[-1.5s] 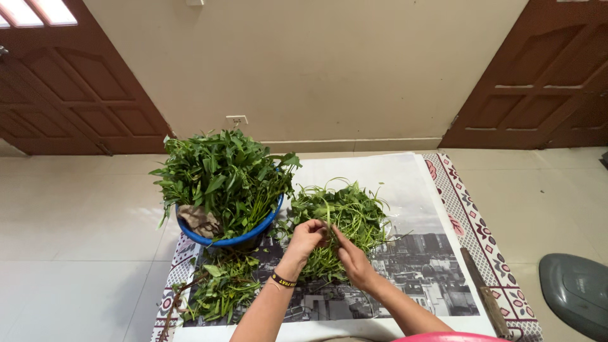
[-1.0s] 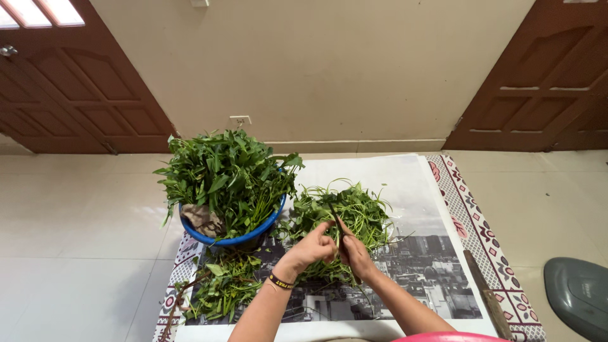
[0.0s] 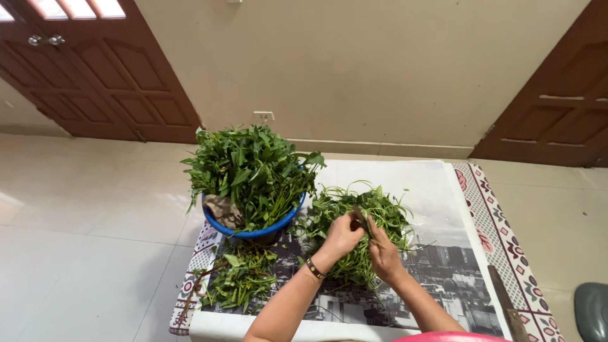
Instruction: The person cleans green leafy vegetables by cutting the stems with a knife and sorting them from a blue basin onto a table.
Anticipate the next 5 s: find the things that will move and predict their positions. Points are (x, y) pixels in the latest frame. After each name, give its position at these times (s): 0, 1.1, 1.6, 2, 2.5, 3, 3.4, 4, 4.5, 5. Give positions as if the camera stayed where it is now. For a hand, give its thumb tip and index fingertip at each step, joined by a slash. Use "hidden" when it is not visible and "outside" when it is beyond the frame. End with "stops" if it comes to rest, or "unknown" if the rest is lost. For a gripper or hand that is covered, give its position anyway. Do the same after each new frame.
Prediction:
dark-bladed knife: (369, 233) (353, 241) (357, 241) (364, 238) (380, 241) (367, 242) (366, 237) (379, 233) (379, 237) (361, 236)
leafy green stem: hidden (352, 210) (359, 223) (366, 233) (369, 238) (363, 224) (364, 232) hidden hidden hidden
leafy green stem: hidden hidden hidden hidden hidden hidden hidden hidden (287, 189) (362, 202)
left hand: (361, 227)/(361, 222) (345, 211)/(346, 213) (358, 219)/(359, 221) (359, 231)/(364, 228) (362, 249)/(367, 228) (357, 229)/(362, 223) (359, 233)/(363, 228) (316, 216)/(318, 211) (290, 202)/(287, 203) (356, 221)/(360, 221)
right hand: (374, 241)/(371, 217) (360, 257)/(353, 232) (365, 255)/(360, 229) (369, 250)/(369, 225) (379, 233)/(377, 215) (370, 254)/(369, 229) (370, 243)/(368, 219) (382, 229)/(379, 219) (383, 233)/(378, 221) (369, 253)/(365, 226)

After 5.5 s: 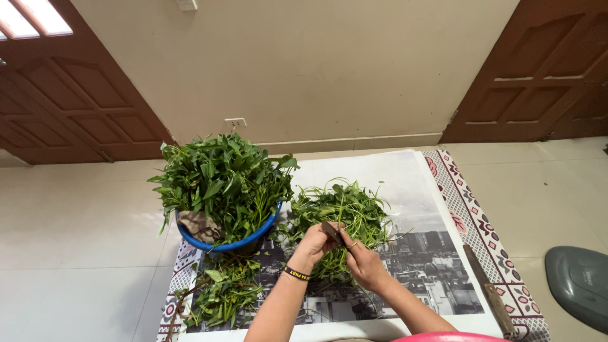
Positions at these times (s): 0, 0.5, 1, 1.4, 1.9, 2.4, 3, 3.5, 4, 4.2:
dark-bladed knife: (338, 239) (341, 237) (356, 241) (363, 237) (357, 237) (359, 240) (350, 234) (344, 232) (346, 226) (342, 227)
leafy green stem: (340, 219) (342, 225) (347, 239) hidden hidden hidden hidden hidden hidden hidden
leafy green stem: hidden hidden hidden hidden (301, 204) (333, 208) (343, 199) (343, 207) (344, 221) (344, 222)
left hand: (335, 226)/(340, 226) (338, 232)/(342, 230) (342, 251)/(344, 222) (304, 220)/(302, 218) (307, 210)/(307, 207) (344, 225)/(347, 208) (339, 218)/(341, 219) (338, 217)/(343, 219) (339, 225)/(344, 220) (338, 223)/(343, 220)
right hand: (349, 254)/(343, 228) (350, 252)/(345, 226) (356, 234)/(350, 217) (364, 230)/(360, 216) (359, 236)/(353, 217) (358, 226)/(354, 242) (353, 247)/(348, 224) (353, 247)/(346, 220) (352, 237)/(349, 212) (349, 240)/(345, 214)

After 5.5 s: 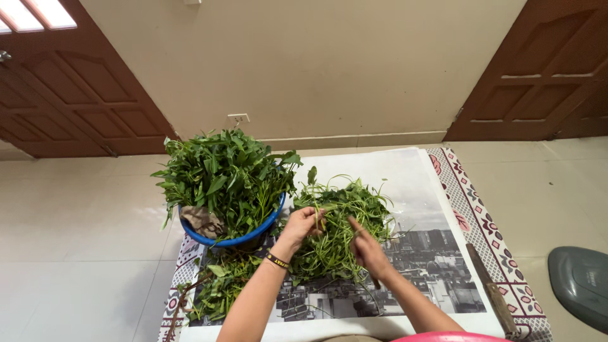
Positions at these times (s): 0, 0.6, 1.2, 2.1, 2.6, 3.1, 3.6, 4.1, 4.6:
dark-bladed knife: (358, 239) (345, 234) (346, 235) (365, 232) (346, 233) (356, 231) (346, 225) (362, 228) (372, 232)
leafy green stem: (314, 193) (343, 198) (344, 220) (351, 226) (343, 216) (348, 225) (344, 219) (353, 224) hidden
left hand: (321, 212)/(325, 214) (344, 216)/(347, 219) (340, 227)/(344, 225) (348, 236)/(351, 229) (339, 224)/(343, 219) (344, 228)/(348, 221) (342, 224)/(344, 220) (345, 233)/(347, 215) (264, 214)/(262, 213)
right hand: (355, 240)/(349, 218) (356, 250)/(349, 224) (351, 243)/(347, 220) (362, 219)/(359, 205) (351, 248)/(348, 224) (355, 230)/(351, 212) (351, 238)/(347, 214) (363, 222)/(358, 210) (374, 222)/(365, 218)

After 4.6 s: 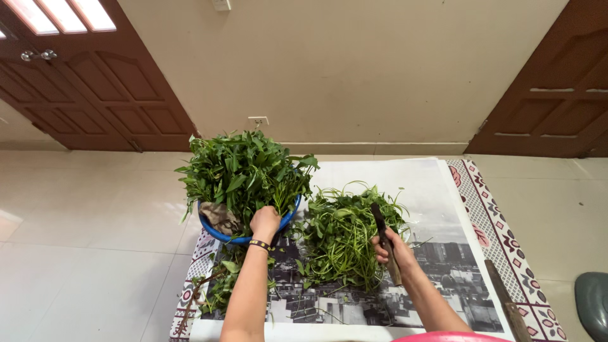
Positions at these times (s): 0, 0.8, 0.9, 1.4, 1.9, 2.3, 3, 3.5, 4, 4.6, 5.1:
dark-bladed knife: (385, 240) (347, 237) (347, 236) (357, 232) (376, 233) (373, 243) (348, 241) (355, 235) (363, 233) (377, 247) (361, 238)
leafy green stem: (275, 198) (350, 214) (351, 214) (354, 230) hidden hidden hidden hidden hidden hidden hidden
leafy green stem: hidden hidden hidden hidden hidden (289, 196) (346, 201) (356, 213) (361, 234) (354, 220) (357, 220)
left hand: (278, 216)/(276, 215) (344, 218)/(345, 218) (345, 219)/(346, 219) (353, 232)/(357, 223) (295, 208)/(296, 208) (288, 207)/(285, 207) (343, 212)/(345, 213) (350, 219)/(353, 220) (357, 239)/(361, 231) (351, 228)/(354, 227) (352, 229)/(354, 226)
right hand: (387, 230)/(378, 226) (358, 253)/(351, 226) (358, 252)/(352, 225) (363, 242)/(360, 218) (377, 228)/(374, 214) (372, 237)/(369, 219) (358, 257)/(354, 230) (363, 251)/(361, 225) (367, 238)/(363, 215) (375, 240)/(372, 221) (366, 252)/(364, 223)

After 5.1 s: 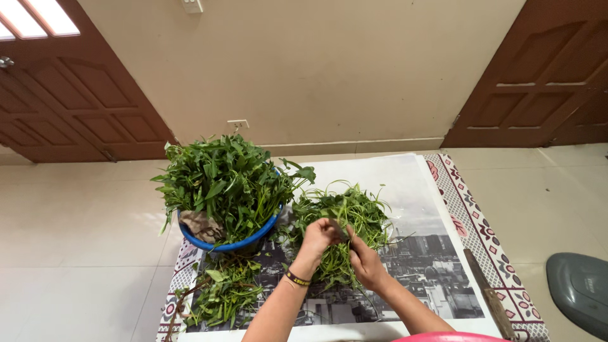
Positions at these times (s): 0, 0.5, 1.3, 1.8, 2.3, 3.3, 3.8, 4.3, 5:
dark-bladed knife: (345, 237) (345, 231) (365, 238) (349, 240) (337, 240) (358, 244) (336, 240) (338, 240) (351, 237)
leafy green stem: (340, 219) (344, 233) hidden hidden hidden hidden hidden hidden hidden
leafy green stem: hidden hidden (246, 202) (330, 218) (347, 211) (341, 231) (334, 221) (335, 221) (344, 237)
left hand: (336, 228)/(338, 225) (341, 234)/(343, 229) (252, 215)/(250, 213) (316, 215)/(318, 215) (334, 229)/(337, 230) (342, 248)/(347, 237) (332, 234)/(337, 229) (332, 229)/(335, 226) (342, 245)/(342, 222)
right hand: (351, 250)/(347, 221) (352, 245)/(346, 221) (363, 230)/(359, 238) (349, 246)/(341, 222) (350, 257)/(343, 231) (355, 227)/(352, 215) (345, 255)/(341, 231) (348, 257)/(341, 232) (351, 232)/(346, 216)

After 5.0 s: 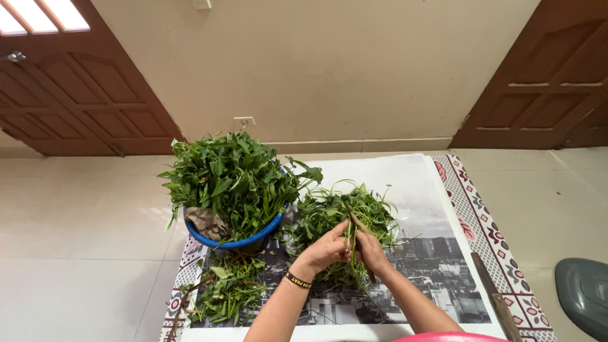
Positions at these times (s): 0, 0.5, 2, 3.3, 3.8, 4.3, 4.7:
dark-bladed knife: (358, 236) (372, 236) (360, 248) (367, 242) (350, 245) (348, 234) (355, 233)
leafy green stem: hidden (261, 203) (352, 210) (350, 232) (341, 214) (344, 232) (345, 234)
left hand: (349, 244)/(349, 220) (269, 216)/(269, 215) (349, 217)/(355, 216) (345, 255)/(352, 227) (337, 230)/(341, 228) (343, 244)/(345, 225) (342, 248)/(348, 220)
right hand: (358, 231)/(353, 215) (371, 234)/(370, 222) (362, 261)/(359, 233) (359, 229)/(355, 217) (352, 259)/(350, 234) (350, 242)/(348, 219) (354, 227)/(353, 239)

